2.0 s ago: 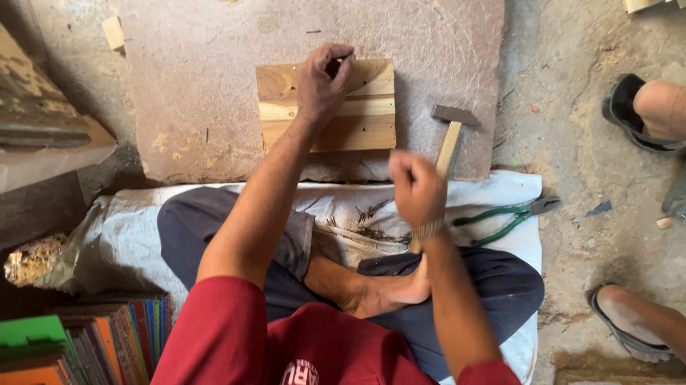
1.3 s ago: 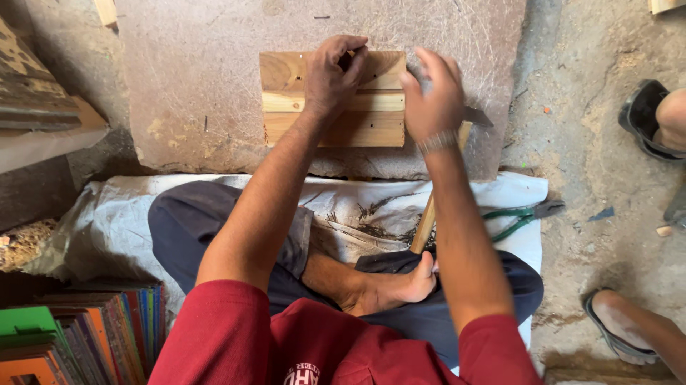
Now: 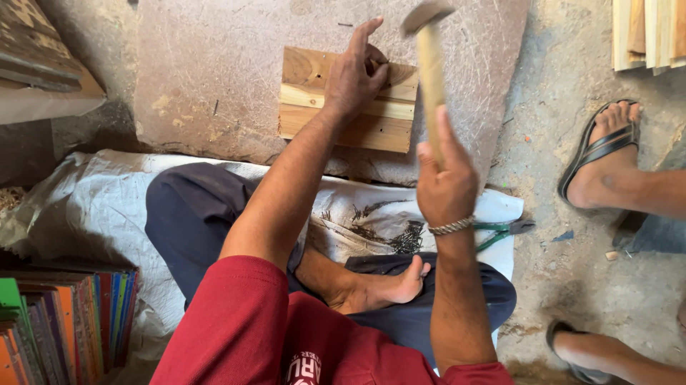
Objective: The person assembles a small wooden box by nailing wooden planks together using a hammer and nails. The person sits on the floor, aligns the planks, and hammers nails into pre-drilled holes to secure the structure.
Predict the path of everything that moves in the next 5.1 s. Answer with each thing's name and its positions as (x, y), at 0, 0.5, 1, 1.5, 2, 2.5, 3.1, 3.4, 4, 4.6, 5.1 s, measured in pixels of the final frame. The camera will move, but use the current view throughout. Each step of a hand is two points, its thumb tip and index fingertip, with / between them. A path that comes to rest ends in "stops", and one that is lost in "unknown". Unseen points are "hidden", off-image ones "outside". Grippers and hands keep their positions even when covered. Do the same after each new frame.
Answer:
small wooden box: (347, 99) (347, 99) (349, 97) (349, 96) (348, 96) (378, 85) (356, 131) (359, 123) (381, 110) (366, 136) (332, 118)
wooden-handled hammer: (433, 86) (442, 75) (457, 60) (428, 88) (414, 134) (393, 229) (411, 201) (425, 236) (384, 248) (391, 248) (389, 251)
left hand: (385, 66)/(374, 17) (381, 64)/(369, 10) (365, 62)/(362, 16) (368, 58)/(365, 24) (367, 60)/(362, 26) (350, 53)/(347, 19) (304, 168)/(295, 143) (315, 155)/(330, 121) (404, 138)/(424, 80) (384, 158)/(407, 97) (350, 133)/(358, 96)
right hand: (421, 146)/(444, 110) (430, 142)/(452, 109) (444, 142)/(476, 104) (415, 156)/(441, 126) (395, 189)/(421, 164) (374, 265)/(394, 236) (394, 220)/(418, 196) (405, 247)/(432, 226) (367, 266)/(390, 241) (373, 267)/(391, 240) (372, 275)/(398, 249)

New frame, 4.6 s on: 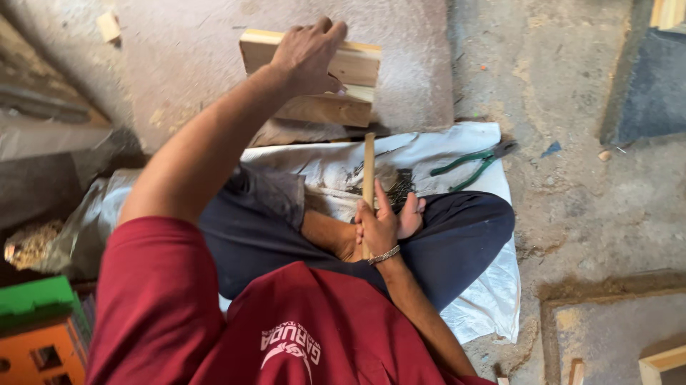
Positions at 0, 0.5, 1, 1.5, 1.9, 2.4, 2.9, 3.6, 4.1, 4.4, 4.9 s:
small wooden box: (313, 78) (284, 68) (284, 70) (281, 72) (271, 67) (279, 81) stops
wooden-handled hammer: (369, 180) (357, 166) (345, 87) (381, 137) (383, 146) (387, 146) (390, 151) (386, 155) (391, 151) stops
left hand: (337, 96)/(337, 35) (299, 80)/(297, 47) (293, 75)/(292, 50) (306, 79)/(291, 33) (314, 25)/(290, 21) (329, 92)/(319, 67) (363, 212)/(365, 205) (362, 213)/(362, 205) (363, 205)/(367, 197) (360, 197)/(367, 189) (333, 130)/(337, 119)
right hand: (359, 204)/(374, 180) (350, 199)/(368, 170) (355, 137)/(360, 103) (366, 170)/(387, 140) (374, 170)/(391, 145) (379, 169)/(392, 147) (380, 168)/(393, 149) (376, 172)/(391, 153) (380, 170)/(395, 150) (384, 167)/(397, 149) (382, 164)/(396, 147)

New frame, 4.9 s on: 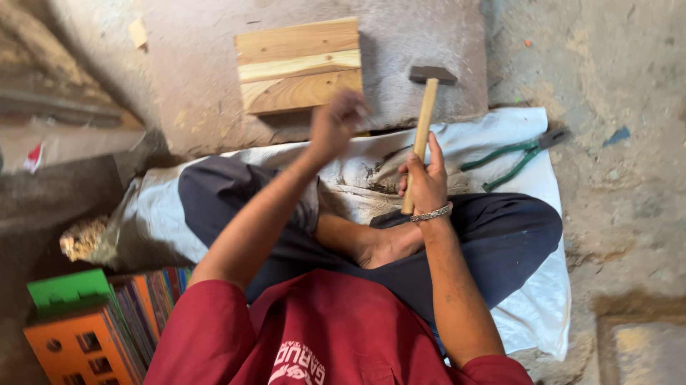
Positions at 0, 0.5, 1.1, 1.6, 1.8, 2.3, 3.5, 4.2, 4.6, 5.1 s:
wooden-handled hammer: (422, 130) (424, 121) (423, 117) (414, 111) (391, 65) (378, 14) (367, 63) (410, 145) (432, 137) (441, 132)
small metal nail: (363, 111) (353, 26) (354, 21) (356, 29) (353, 34) (348, 33) hidden hidden hidden hidden
left hand: (356, 115)/(360, 104) (351, 25)/(349, 26) (350, 22)/(351, 20) (352, 31)/(354, 24) (356, 38)/(345, 3) (351, 40)/outside (330, 33)/outside (351, 71)/(344, 50) (397, 197)/(395, 184) (396, 200)/(396, 191)
right hand: (409, 153)/(427, 131) (410, 146)/(428, 127) (410, 143)/(427, 122) (399, 144)/(421, 118) (386, 123)/(400, 90) (371, 87)/(382, 46) (378, 108)/(363, 87) (400, 164)/(417, 144) (419, 154)/(436, 134) (427, 148)/(444, 131)

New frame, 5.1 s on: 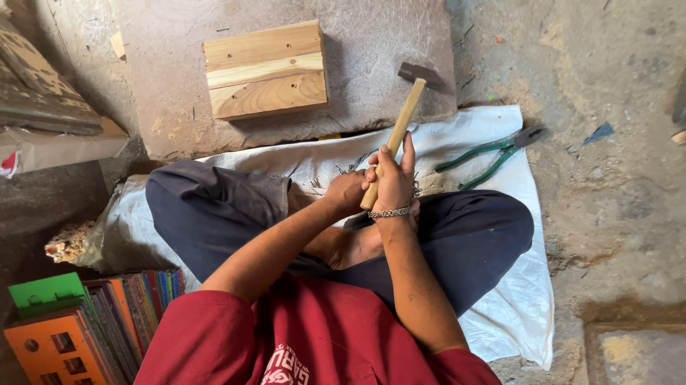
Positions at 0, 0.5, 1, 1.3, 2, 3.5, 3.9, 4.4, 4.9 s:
wooden-handled hammer: (399, 130) (425, 123) (424, 117) (428, 113) (429, 114) (436, 117) (437, 113) (355, 85) (359, 52)
small metal nail: hidden hidden hidden hidden (359, 133) (332, 47) (332, 47) (332, 53) (329, 55)
left hand: (369, 200)/(369, 191) (381, 191)/(381, 178) (392, 194)/(390, 185) (392, 189)/(393, 173) (351, 137)/(352, 133) (327, 49)/(331, 41) (328, 50)/(331, 44) (333, 59)/(320, 26) (333, 61)/(298, 15)
right hand: (384, 148)/(405, 130) (411, 142)/(430, 125) (409, 134)/(431, 120) (410, 132)/(433, 117) (412, 133)/(434, 117) (418, 136)/(442, 118) (419, 135)/(446, 117) (357, 139)/(369, 103) (352, 126)/(363, 90)

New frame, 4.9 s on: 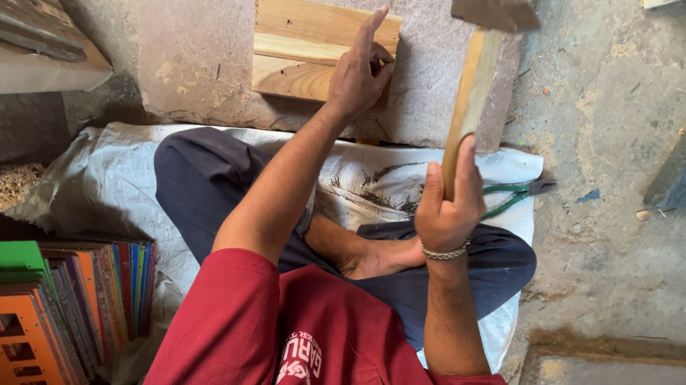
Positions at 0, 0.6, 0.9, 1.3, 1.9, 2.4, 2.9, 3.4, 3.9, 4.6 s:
small wooden box: (325, 53) (325, 60) (326, 58) (323, 52) (322, 51) (319, 66) (361, 50) (363, 30) (324, 9) (349, 72)
wooden-handled hammer: (469, 96) (459, 123) (497, 79) (429, 107) (411, 154) (394, 165) (388, 177) (419, 148) (397, 186) (437, 165)
left hand: (389, 69)/(378, 10) (373, 67)/(367, 14) (374, 63)/(368, 20) (372, 56)/(355, 19) (376, 56)/(371, 23) (278, 92)/(248, 78) (333, 72)/(327, 5) (337, 58)/(329, 26) (311, 23)/(298, 4) (374, 106)/(350, 12)
right hand: (429, 163)/(461, 136) (425, 168)/(451, 143) (445, 167)/(480, 143) (416, 166)/(435, 135) (396, 185)/(420, 157) (377, 194)/(403, 163) (372, 212)/(395, 178) (390, 213)/(422, 190) (379, 218)/(408, 182) (419, 189)/(439, 164)

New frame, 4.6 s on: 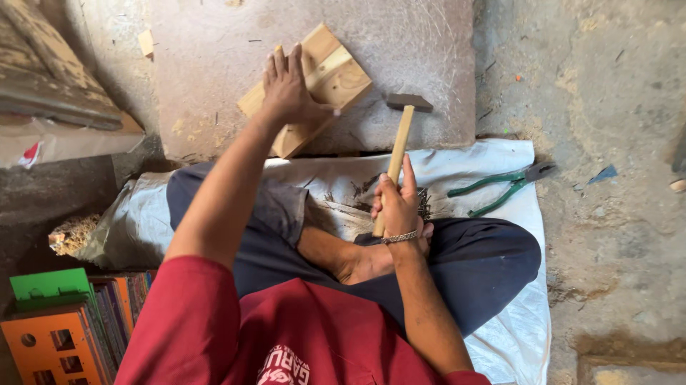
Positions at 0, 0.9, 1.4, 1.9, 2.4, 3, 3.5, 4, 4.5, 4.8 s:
wooden-handled hammer: (398, 155) (401, 155) (560, 166) (373, 132) (521, 114) (403, 160) (402, 154) stops
left hand: (336, 115)/(297, 46) (342, 123)/(336, 70) (339, 117)/(337, 74) (335, 108)/(329, 64) (338, 107)/(333, 65) (337, 95)/(329, 37) (357, 145)/(353, 128) (385, 233)/(386, 220) (391, 226)/(389, 215) (396, 226)/(393, 216)
right hand: (383, 179)/(403, 155) (382, 178)/(406, 155) (454, 172)/(508, 142) (371, 180)/(382, 141) (406, 163)/(431, 132) (388, 186)/(414, 154) (391, 180)/(412, 150) stops

